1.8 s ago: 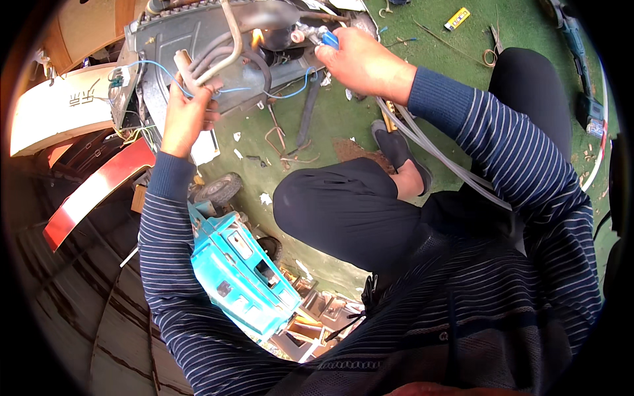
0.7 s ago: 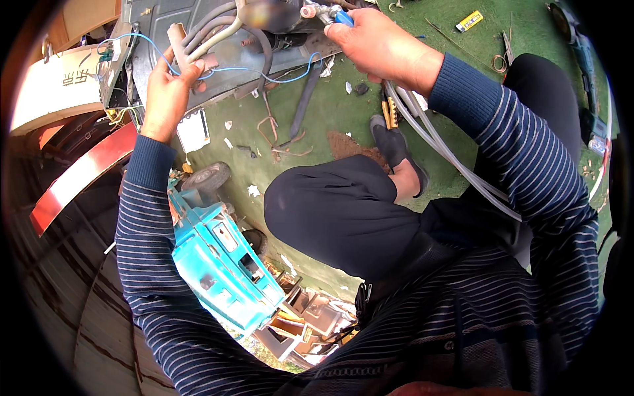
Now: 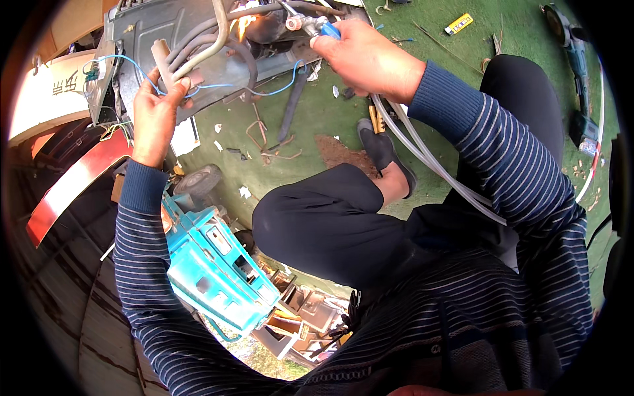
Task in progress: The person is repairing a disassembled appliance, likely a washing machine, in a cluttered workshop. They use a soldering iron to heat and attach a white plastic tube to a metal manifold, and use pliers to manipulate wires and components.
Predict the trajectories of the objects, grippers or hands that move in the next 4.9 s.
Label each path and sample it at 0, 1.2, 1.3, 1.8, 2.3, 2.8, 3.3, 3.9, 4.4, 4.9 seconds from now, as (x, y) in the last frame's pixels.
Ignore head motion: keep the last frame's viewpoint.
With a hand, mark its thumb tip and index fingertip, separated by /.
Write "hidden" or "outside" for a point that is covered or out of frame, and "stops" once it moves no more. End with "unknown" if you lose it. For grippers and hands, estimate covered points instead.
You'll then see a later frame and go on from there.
gas torch with blue handle: (328, 30) (344, 52) (347, 54) (352, 63) (342, 56) (367, 7) hidden hidden hidden hidden
metal manifold with bent pipes: (183, 63) (220, 61) (220, 61) (219, 66) (219, 68) (222, 68) (222, 74) (228, 73) (244, 69) (242, 69)
left hand: (189, 78)/(175, 64) (197, 58)/(224, 84) (197, 57)/(224, 86) (199, 64)/(218, 104) (191, 74)/(215, 110) (198, 80)/(220, 114) (200, 83)/(221, 116) (201, 83)/(228, 113) (218, 84)/(243, 103) (217, 81)/(239, 102)
right hand: (321, 46)/(336, 68) (319, 61)/(335, 76) (321, 61)/(336, 77) (330, 69)/(341, 78) (314, 60)/(329, 76) (321, 12)/(341, 21) unknown

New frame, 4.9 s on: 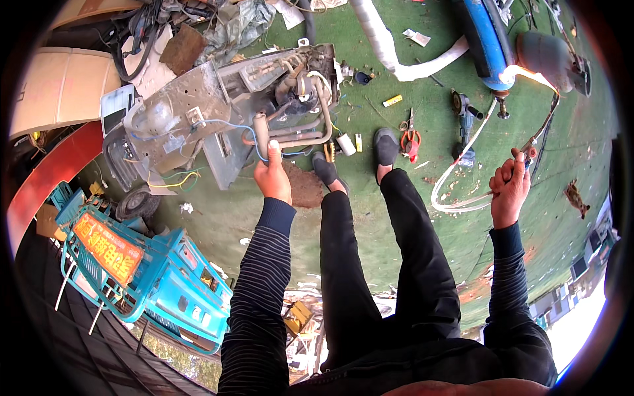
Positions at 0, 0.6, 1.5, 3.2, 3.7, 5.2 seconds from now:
gas torch with blue handle: (528, 156) (506, 153) (482, 181) (428, 138) (428, 138) hidden
yellow-handled pliers: (329, 149) (329, 149) (329, 149) (329, 149) (329, 149) (345, 142)
metal manifold with bent pipes: (285, 136) (286, 134) (286, 131) (274, 115) (272, 110) hidden
left hand: (270, 143)/(277, 156) (270, 144)/(281, 153) (270, 140)/(277, 144) (257, 129)/(259, 146) (255, 133)/(258, 145) (260, 144)/(265, 137)
right hand: (521, 156)/(512, 153) (516, 140)/(497, 145) (475, 175)/(475, 191) (404, 146)/(413, 131) (400, 131)/(402, 129) (346, 154)/(342, 151)

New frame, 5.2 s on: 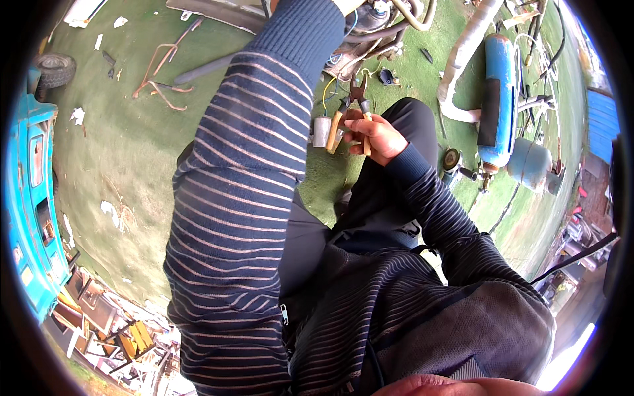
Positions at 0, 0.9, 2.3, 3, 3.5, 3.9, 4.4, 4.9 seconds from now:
yellow-handled pliers: (353, 111) (407, 43) hidden hidden hidden hidden (410, 72) (360, 58)
right hand: (348, 122)/(340, 119) (415, 39)/(426, 16) (409, 16)/outside (417, 18)/(413, 0) (424, 17)/outside (426, 15)/outside (410, 88)/(410, 93) (366, 44)/(347, 52)

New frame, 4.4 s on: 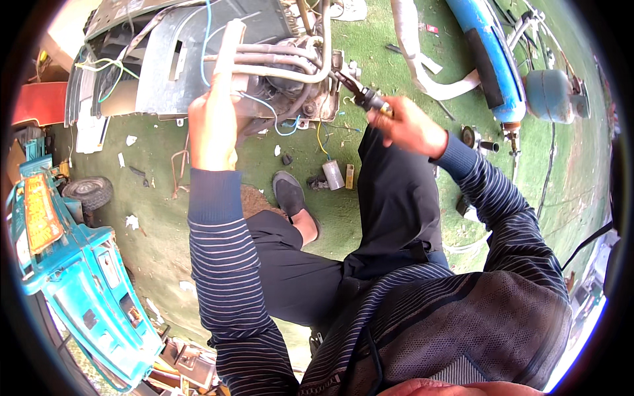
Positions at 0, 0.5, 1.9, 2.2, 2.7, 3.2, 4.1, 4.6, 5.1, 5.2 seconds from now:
yellow-handled pliers: (365, 96) (315, 110) (302, 107) (297, 123) (301, 123) (343, 165) (326, 162) (318, 160) stops
blue cordless angle grinder: (472, 160) (472, 160) (472, 160) (472, 160) (472, 160) (472, 160) (472, 160) (477, 167) (463, 176) (461, 181)
metal manifold with bent pipes: (263, 61) hidden (269, 64) (267, 70) (273, 70) (280, 68) (248, 61) (259, 58) stops
left hand: (219, 65)/(233, 99) (227, 53)/(240, 45) (231, 57)/(233, 95) (232, 63)/(234, 99) (226, 61)/(237, 83) (234, 55)/(241, 65) (204, 69)/(211, 92) (214, 67)/(220, 99) (239, 140)/(241, 150) (248, 150)/(249, 157)
right hand: (370, 114)/(375, 116) (309, 100)/(300, 114) (298, 108)/(286, 108) (291, 122)/(284, 126) (293, 120)/(283, 121) (333, 178)/(341, 187) (425, 214)/(432, 208) (468, 180)/(477, 179) (454, 190)/(464, 190) (455, 188)/(468, 185)

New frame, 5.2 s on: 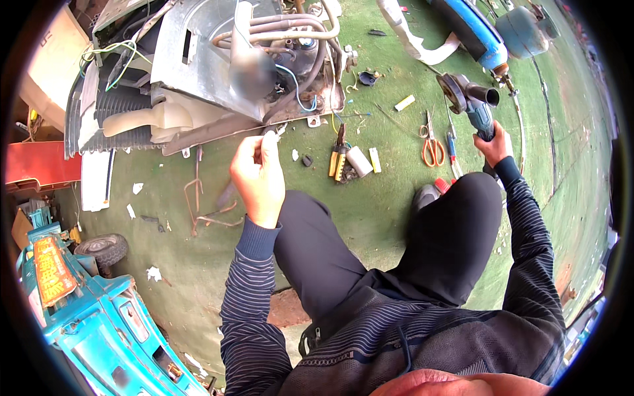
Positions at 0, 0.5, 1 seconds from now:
blue cordless angle grinder: (480, 119) (446, 116) (439, 106)
left hand: (272, 134)/(273, 145) (334, 196)/(332, 204) (315, 100)/(316, 104)
right hand: (476, 136)/(486, 130) (462, 136)/(472, 117) (457, 130)/(470, 117)

